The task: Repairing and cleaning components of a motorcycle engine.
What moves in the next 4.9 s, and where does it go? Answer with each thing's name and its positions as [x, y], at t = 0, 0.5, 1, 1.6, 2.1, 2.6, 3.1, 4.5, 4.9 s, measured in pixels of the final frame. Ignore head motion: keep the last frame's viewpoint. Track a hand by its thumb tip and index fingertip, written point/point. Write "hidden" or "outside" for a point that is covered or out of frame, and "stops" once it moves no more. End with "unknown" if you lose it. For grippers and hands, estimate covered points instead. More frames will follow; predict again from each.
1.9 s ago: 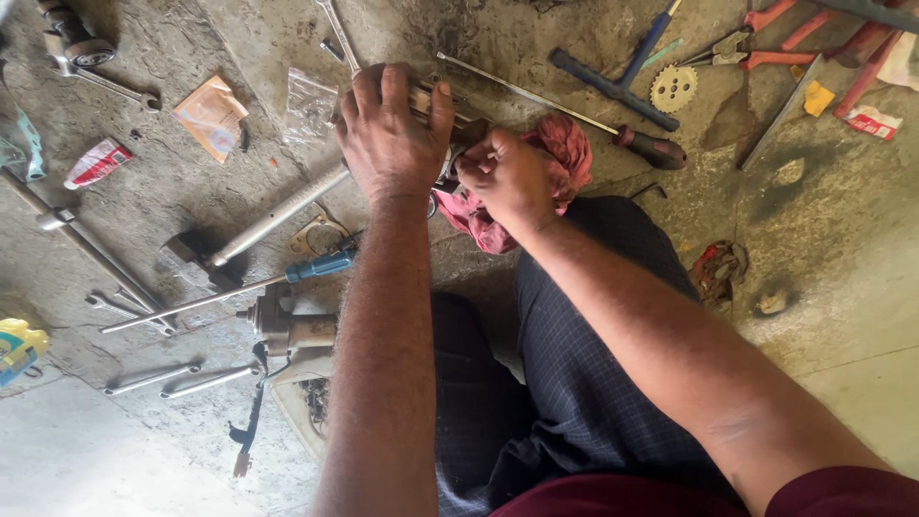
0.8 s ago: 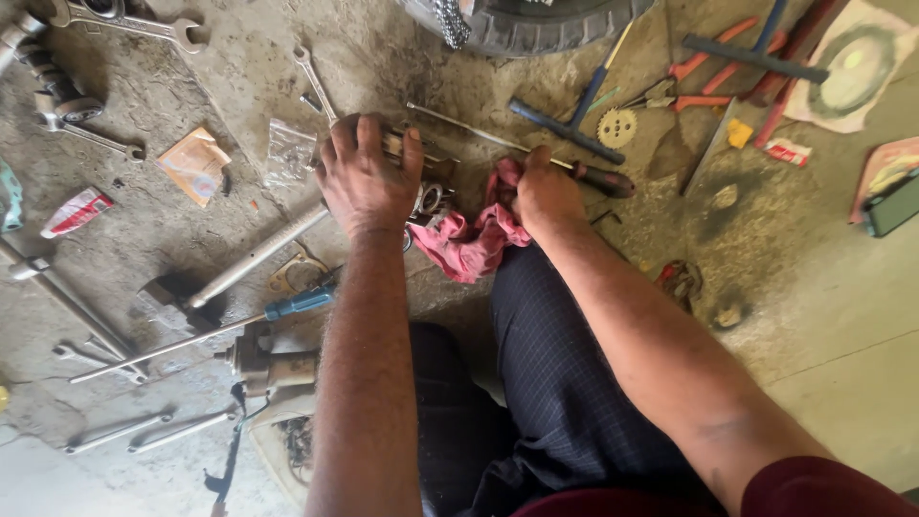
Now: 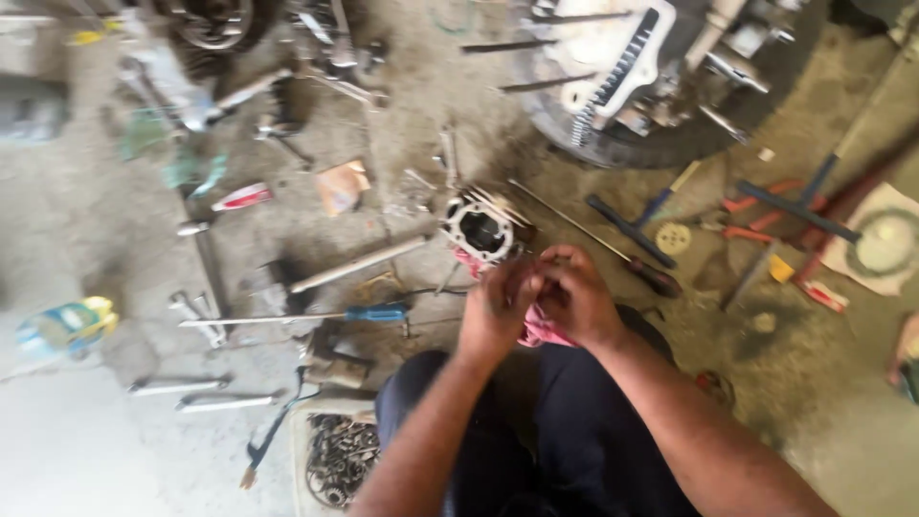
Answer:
pink cloth rag: [538, 316] [473, 349] [476, 386] [482, 379] [470, 345] [488, 368] [459, 346] [500, 368] [505, 372]
left hand: [531, 278]/[517, 253] [450, 363]/[440, 336] [487, 366]/[471, 350] [461, 335]/[469, 350] [424, 305]/[425, 299] [444, 326]/[440, 315] [457, 374]/[453, 367] [461, 327]/[449, 324] [452, 368]/[452, 351]
right hand: [539, 293]/[541, 275] [496, 351]/[466, 312] [454, 371]/[447, 346] [453, 356]/[451, 339] [462, 339]/[478, 342] [471, 349]/[481, 340] [455, 346]/[465, 326] [471, 349]/[477, 337] [461, 352]/[467, 327]

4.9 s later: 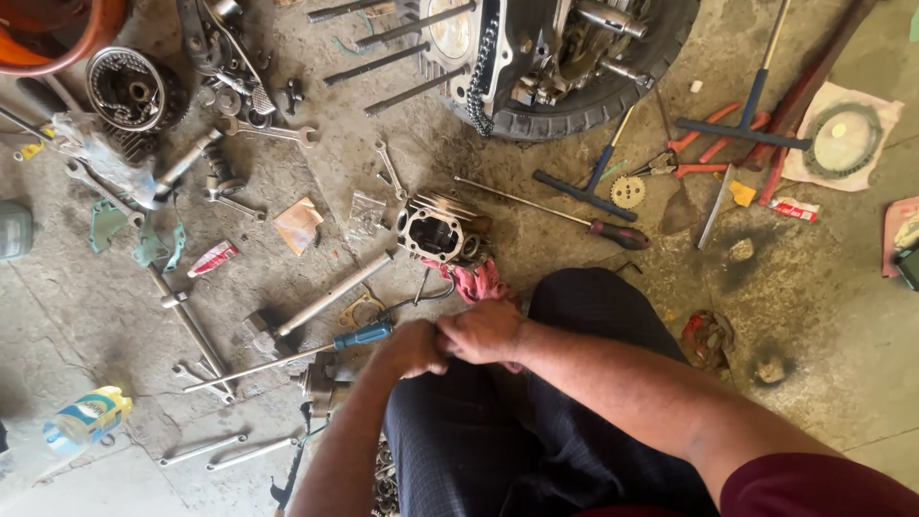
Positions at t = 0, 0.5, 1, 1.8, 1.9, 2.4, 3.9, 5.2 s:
pink cloth rag: [495, 359] [508, 357] [517, 327] [516, 313] [514, 312] [509, 311] [502, 309] [492, 308]
left hand: [443, 368]/[441, 351] [441, 314]/[437, 314] [465, 286]/[452, 258] [481, 257]/[420, 182] [479, 257]/[426, 179] [474, 254]/[428, 176] [469, 243]/[477, 219] [461, 251]/[434, 179]
right hand: [448, 350]/[450, 324] [468, 333]/[458, 298] [483, 288]/[476, 249] [483, 262]/[483, 236] [481, 258]/[479, 235] [475, 256]/[475, 233] [470, 231]/[479, 214] [468, 258]/[481, 232]

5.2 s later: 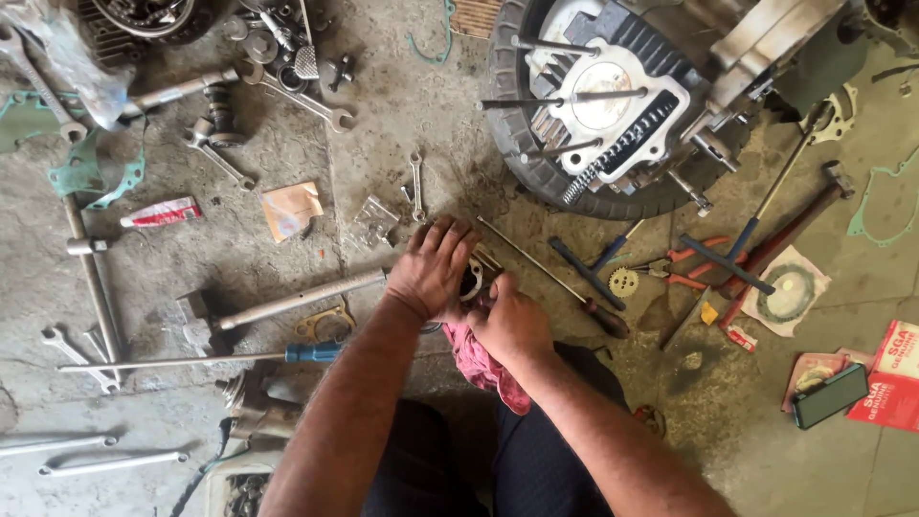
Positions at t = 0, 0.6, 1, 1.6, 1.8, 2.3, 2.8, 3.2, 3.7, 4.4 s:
pink cloth rag: [491, 369] [489, 363] [489, 363] [484, 358] [485, 354] [486, 356] [485, 355] [485, 353] [487, 348] [494, 348]
right hand: [478, 313]/[497, 292] [474, 320]/[492, 312] [475, 318]/[492, 313] [473, 312]/[491, 312] [474, 310]/[489, 311] [475, 307]/[489, 308] [473, 308]/[486, 303] [475, 310]/[491, 302] [484, 308]/[503, 305] [491, 312]/[507, 306]

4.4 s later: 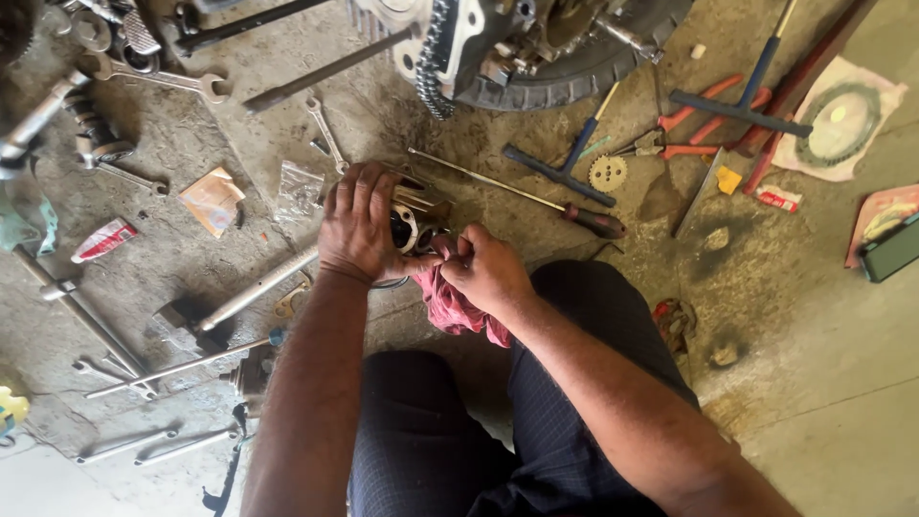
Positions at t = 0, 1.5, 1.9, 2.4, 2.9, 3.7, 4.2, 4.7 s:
pink cloth rag: [458, 302] [519, 278] [510, 286] [518, 283] [526, 284] [502, 277] [545, 251] [545, 251]
left hand: [442, 258]/[385, 170] [480, 280]/[438, 240] [471, 281]/[458, 262] [471, 263]/[467, 251] [502, 222]/[481, 231] [472, 253]/[468, 255] [452, 274]/[460, 277] [440, 272]/[452, 267]
right hand: [449, 264]/[465, 254] [507, 234]/[501, 225] [499, 228]/[512, 217] [511, 242]/[516, 235] [511, 255]/[513, 253] [494, 246]/[488, 235] [458, 282]/[454, 270] [455, 277]/[447, 264]

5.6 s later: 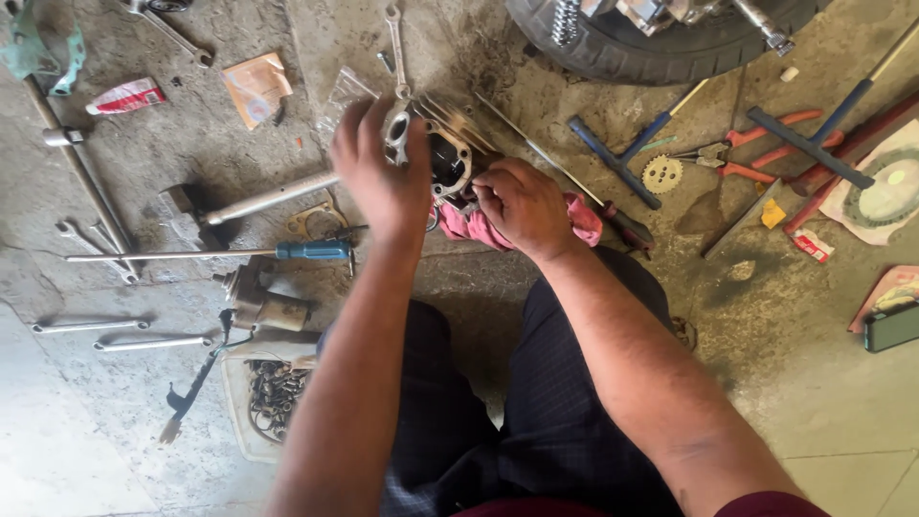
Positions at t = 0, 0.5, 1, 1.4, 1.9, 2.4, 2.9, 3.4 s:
pink cloth rag: [579, 220] [579, 220] [579, 220] [579, 220] [579, 220] [579, 220] [579, 220] [557, 236]
left hand: [418, 118]/[390, 99] [446, 84]/[407, 62] [440, 85]/[402, 65] [439, 85]/[402, 66] [438, 87]/[401, 70] [439, 86]/[402, 69] [445, 87]/[413, 74] [444, 84]/[410, 71]
right hand: [476, 188]/[483, 182] [469, 190]/[476, 183] [475, 194]/[473, 186] [472, 185]/[481, 179] [468, 190]/[474, 181] [472, 185]/[496, 164] [474, 189]/[501, 179] [540, 209]/[577, 180]

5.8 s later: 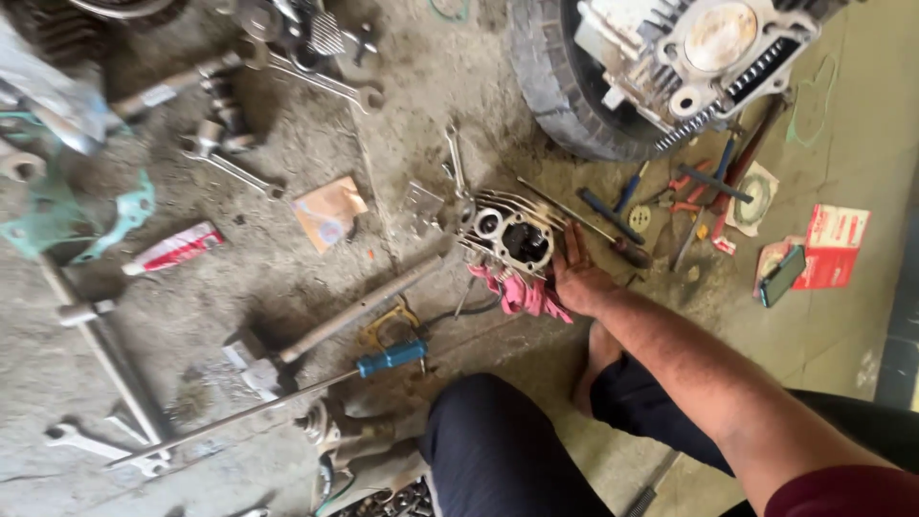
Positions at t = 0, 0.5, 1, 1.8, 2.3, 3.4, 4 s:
pink cloth rag: hidden hidden [545, 213] [596, 288] [600, 278] [603, 256] [602, 256]
right hand: [561, 270]/[552, 234] [547, 262]/[548, 223] [551, 210]/[553, 195] [617, 256]/[619, 230] [647, 236]/[626, 203] [651, 194]/[646, 186] [630, 216]/[626, 216]

